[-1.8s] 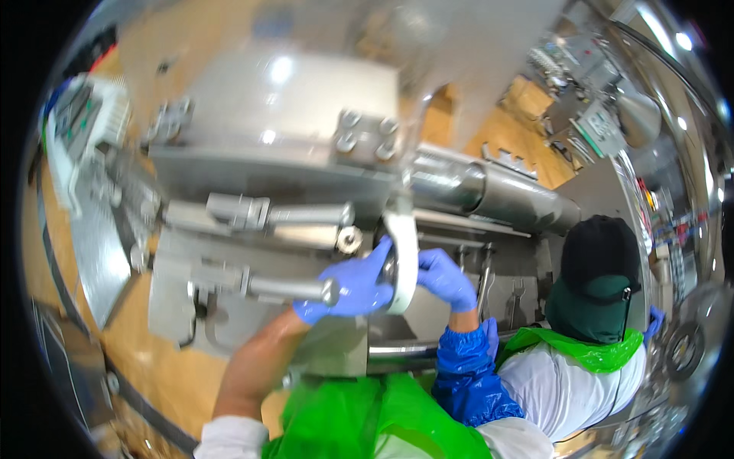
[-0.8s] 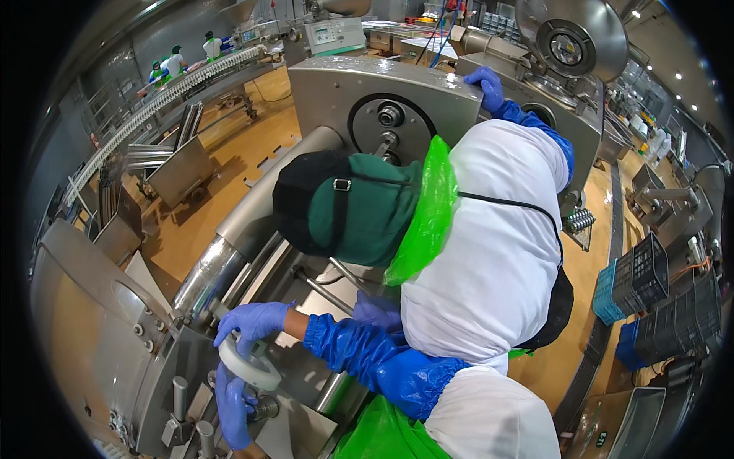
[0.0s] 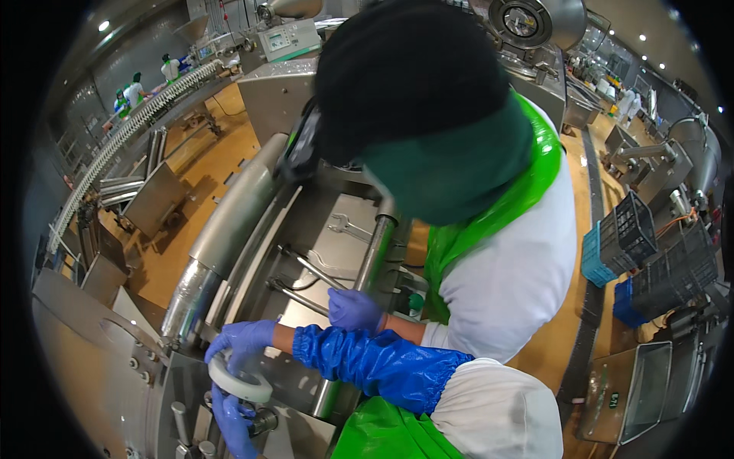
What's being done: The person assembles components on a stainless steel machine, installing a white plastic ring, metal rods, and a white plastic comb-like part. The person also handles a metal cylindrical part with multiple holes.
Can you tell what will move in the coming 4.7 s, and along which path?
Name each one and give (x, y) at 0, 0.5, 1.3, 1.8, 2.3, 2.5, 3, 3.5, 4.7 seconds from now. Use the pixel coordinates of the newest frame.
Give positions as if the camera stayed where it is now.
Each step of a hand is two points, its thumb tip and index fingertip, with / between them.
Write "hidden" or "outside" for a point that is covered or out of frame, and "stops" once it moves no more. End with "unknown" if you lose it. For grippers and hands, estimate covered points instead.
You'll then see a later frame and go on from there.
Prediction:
white plastic ring: (239, 380) (228, 375) (231, 380) (233, 379) (233, 385) (236, 384) (218, 370) (229, 372) (240, 385)
left hand: (232, 392)/(222, 373) (239, 388)/(232, 373) (251, 390)/(241, 408) (251, 383)/(243, 400) (250, 389)/(247, 411) (252, 391)/(251, 411) (232, 387)/(219, 406) (247, 399)/(237, 411) (253, 380)/(249, 401)
right hand: (237, 373)/(212, 360) (237, 371)/(204, 361) (237, 378)/(208, 384) (238, 378)/(212, 381) (238, 380)/(212, 387) (242, 382)/(217, 388) (228, 385)/(205, 386) (237, 391)/(219, 391) (232, 371)/(211, 379)

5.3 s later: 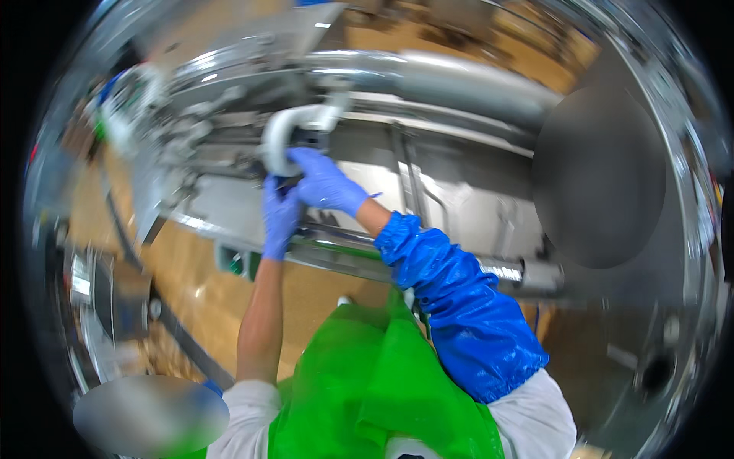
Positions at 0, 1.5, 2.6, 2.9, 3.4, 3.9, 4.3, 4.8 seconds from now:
long steel tube: (416, 189) (402, 370) (587, 400) (459, 71) (461, 119) (454, 185) (452, 178) hidden
long steel tube: (404, 189) (411, 368) (561, 411) (435, 72) (474, 112) (453, 176) (448, 168) hidden
left hand: (298, 184)/(290, 167) (404, 355)/(424, 352) (496, 400)/(514, 389) (498, 262)/(502, 250) (421, 174)/(423, 165) (421, 206)/(411, 178) (417, 203)/(402, 174) (555, 348)/(550, 338)
right hand: (296, 182)/(292, 160) (408, 408)/(416, 405) outside/(540, 434) (460, 396)/(526, 374) (476, 366)/(512, 355) (454, 405)/(477, 405) (442, 420)/(458, 422) (464, 444)/(466, 445)

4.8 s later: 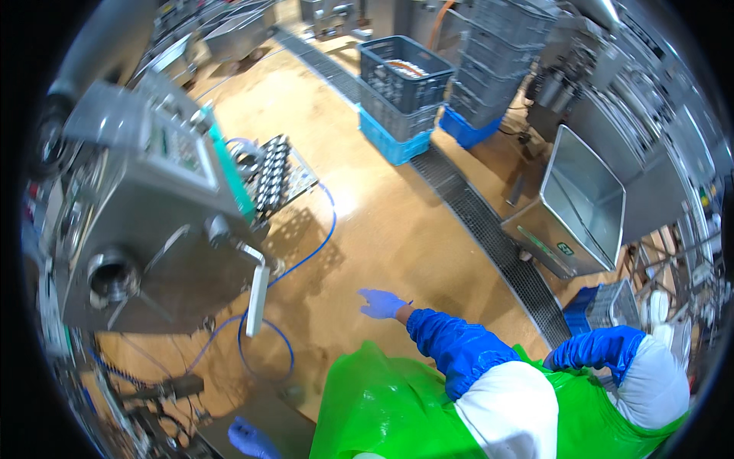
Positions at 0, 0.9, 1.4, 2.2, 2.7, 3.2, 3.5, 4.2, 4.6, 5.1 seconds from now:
pair of thin steel tubes with flanged ends: hidden hidden (621, 106) (616, 114) (616, 116) (554, 58) (519, 52) (457, 46) (403, 43) (369, 35)
steel hex nut: hidden hidden hidden hidden (614, 133) (545, 84) (502, 79) (450, 73) (417, 72) (406, 84)
left hand: (233, 420)/(237, 425) (378, 186)/(373, 188) (436, 124)/(432, 124) (469, 108)/(463, 110) (565, 77)/(570, 76) (531, 64)/(533, 62) (496, 67)/(487, 62) (452, 72)/(444, 74) (389, 64)/(389, 66) (354, 36)/(356, 40)
right hand: (363, 308)/(363, 290) (528, 215)/(526, 222) (574, 154)/(573, 155) (615, 127)/(616, 127) (614, 140)/(615, 140) (555, 93)/(554, 87) (519, 86)/(513, 76) (456, 73)/(440, 64) (417, 74)/(412, 71) (403, 84)/(404, 86)

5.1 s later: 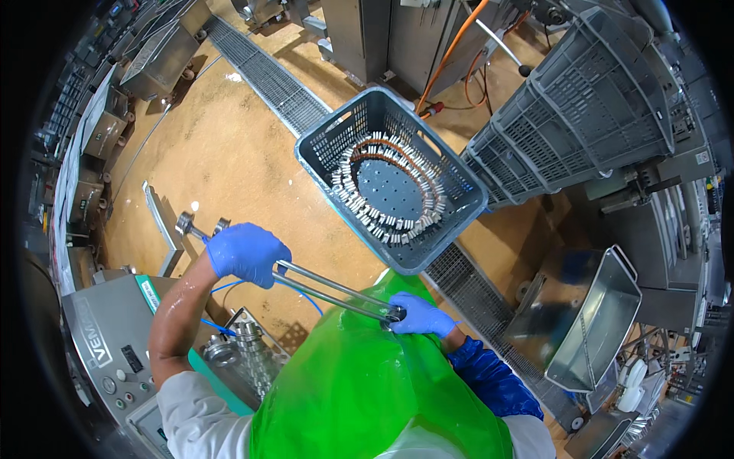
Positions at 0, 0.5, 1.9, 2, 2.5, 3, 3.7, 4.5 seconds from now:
pair of thin steel tubes with flanged ends: (300, 279) (270, 183) outside outside outside outside hidden hidden
steel hex nut: (396, 312) (339, 271) (309, 235) (301, 227) (299, 211) (282, 203) (264, 271) (407, 414)
steel hex nut: (388, 322) hidden hidden hidden hidden (274, 202) (257, 262) (378, 400)
left hand: (268, 276)/(278, 268) (296, 232)/(297, 233) outside outside outside outside (360, 194)/(362, 191) (390, 416)/(405, 420)
right hand: (391, 327)/(393, 313) (330, 281)/(329, 275) (311, 225)/(311, 225) (306, 216)/(306, 216) (301, 214)/(300, 214) (286, 205)/(287, 202) (262, 272)/(268, 274) (391, 411)/(391, 398)

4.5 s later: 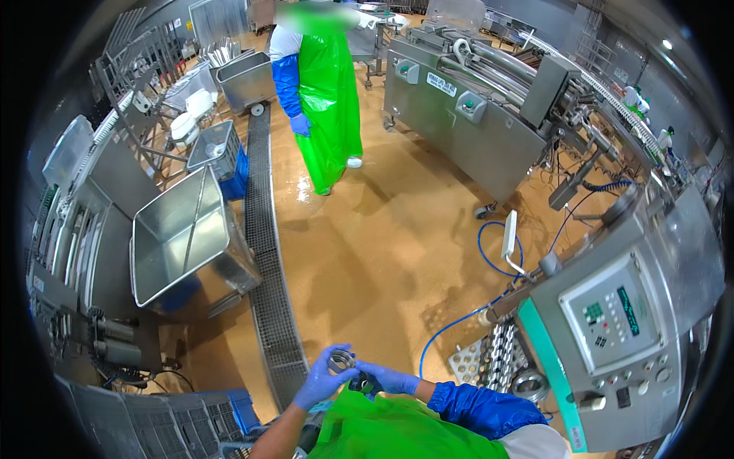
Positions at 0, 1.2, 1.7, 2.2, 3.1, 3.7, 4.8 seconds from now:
long steel tube: hidden (453, 57) hidden hidden (475, 26) (423, 30) (434, 43)
steel hex nut: (341, 361) (362, 106) (367, 88) (365, 88) (361, 87) (394, 40) (405, 65)
steel hex nut: (366, 384) hidden hidden hidden (456, 68) stops
left hand: (358, 372)/(348, 349) (369, 106)/(363, 109) (375, 84)/(367, 91) (311, 142)/(313, 147) (367, 83)/(369, 87) (391, 38)/(398, 45) (406, 61)/(408, 66)
right hand: (359, 365)/(353, 379) (430, 90)/(432, 90) (469, 79)/(472, 78) (471, 88)/(474, 91) (482, 31)/(481, 28) (426, 43)/(429, 46) (490, 49)/(484, 50)

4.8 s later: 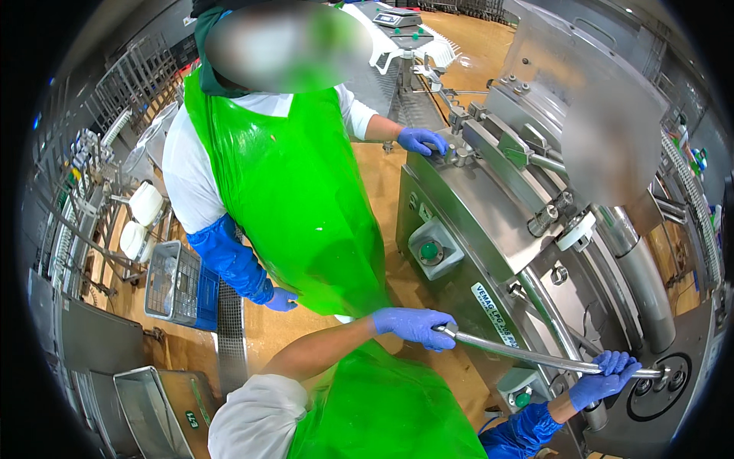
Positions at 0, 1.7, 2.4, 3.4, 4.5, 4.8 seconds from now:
long steel tube: (539, 359) (681, 317) (639, 258) (608, 224) (677, 332) (678, 333)
steel hex nut: (448, 330) (682, 344) stops
left hand: (450, 347)/(454, 337) (658, 305)/(663, 295) (632, 275)/(630, 259) (608, 237)/(600, 229) (653, 303)/(656, 288) (652, 309)/(655, 292)

